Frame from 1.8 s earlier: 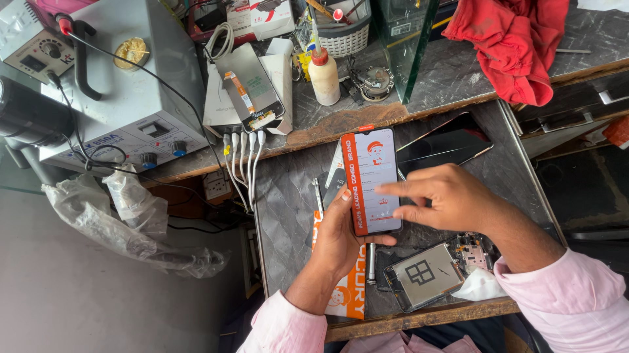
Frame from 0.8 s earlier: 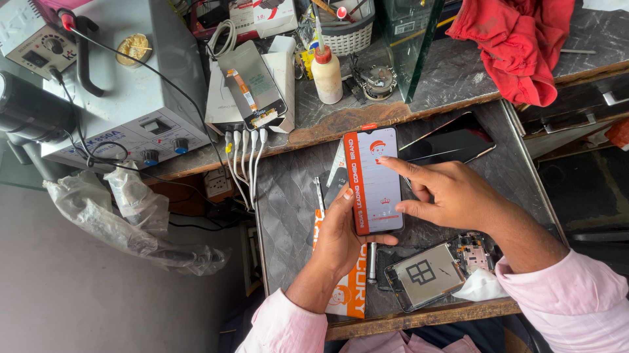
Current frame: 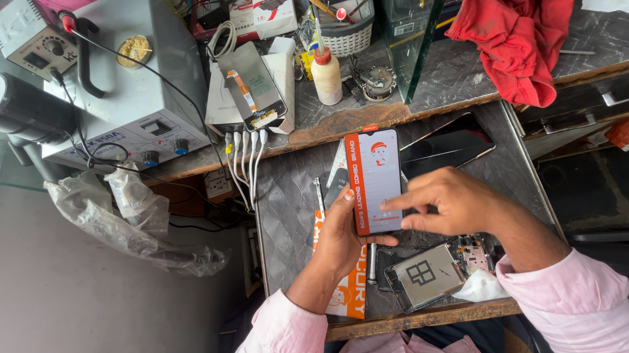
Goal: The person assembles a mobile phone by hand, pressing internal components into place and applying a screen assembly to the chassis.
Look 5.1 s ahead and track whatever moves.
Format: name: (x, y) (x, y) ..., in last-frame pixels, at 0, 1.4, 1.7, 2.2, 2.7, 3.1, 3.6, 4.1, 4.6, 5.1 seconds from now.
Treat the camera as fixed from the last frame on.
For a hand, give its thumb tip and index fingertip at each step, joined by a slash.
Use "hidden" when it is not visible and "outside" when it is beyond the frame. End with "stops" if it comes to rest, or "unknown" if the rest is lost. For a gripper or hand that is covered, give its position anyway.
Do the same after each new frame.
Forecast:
right hand: (403, 229)/(381, 208) (402, 227)/(379, 203) (404, 218)/(376, 181) (403, 221)/(382, 194) (406, 239)/(382, 220) (401, 203)/(396, 138) (405, 198)/(405, 129) (403, 231)/(378, 201) (406, 231)/(376, 193) (409, 241)/(387, 221)

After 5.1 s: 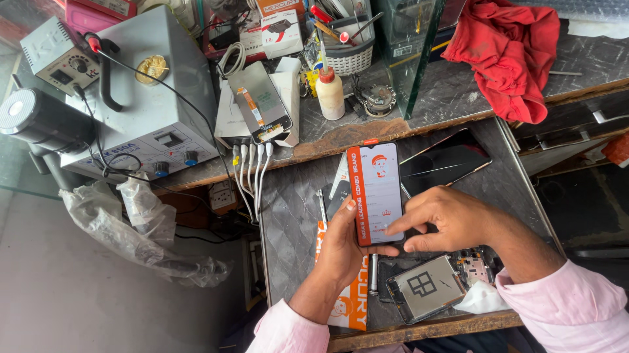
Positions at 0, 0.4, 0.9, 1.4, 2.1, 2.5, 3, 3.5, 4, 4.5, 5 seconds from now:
right hand: (410, 252)/(389, 232) (405, 236)/(383, 211) (401, 223)/(385, 181) (403, 241)/(383, 222) (403, 214)/(390, 165) (404, 243)/(388, 226) (402, 245)/(388, 227) (401, 197)/(407, 159) stops

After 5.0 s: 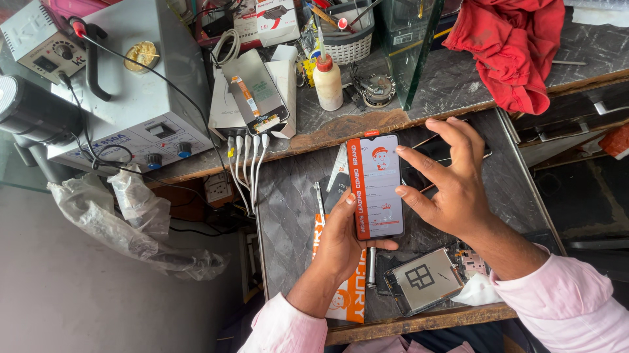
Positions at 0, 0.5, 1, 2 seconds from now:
right hand: (395, 189)/(401, 152) (398, 188)/(405, 152) (389, 200)/(401, 145) (381, 194)/(393, 143)

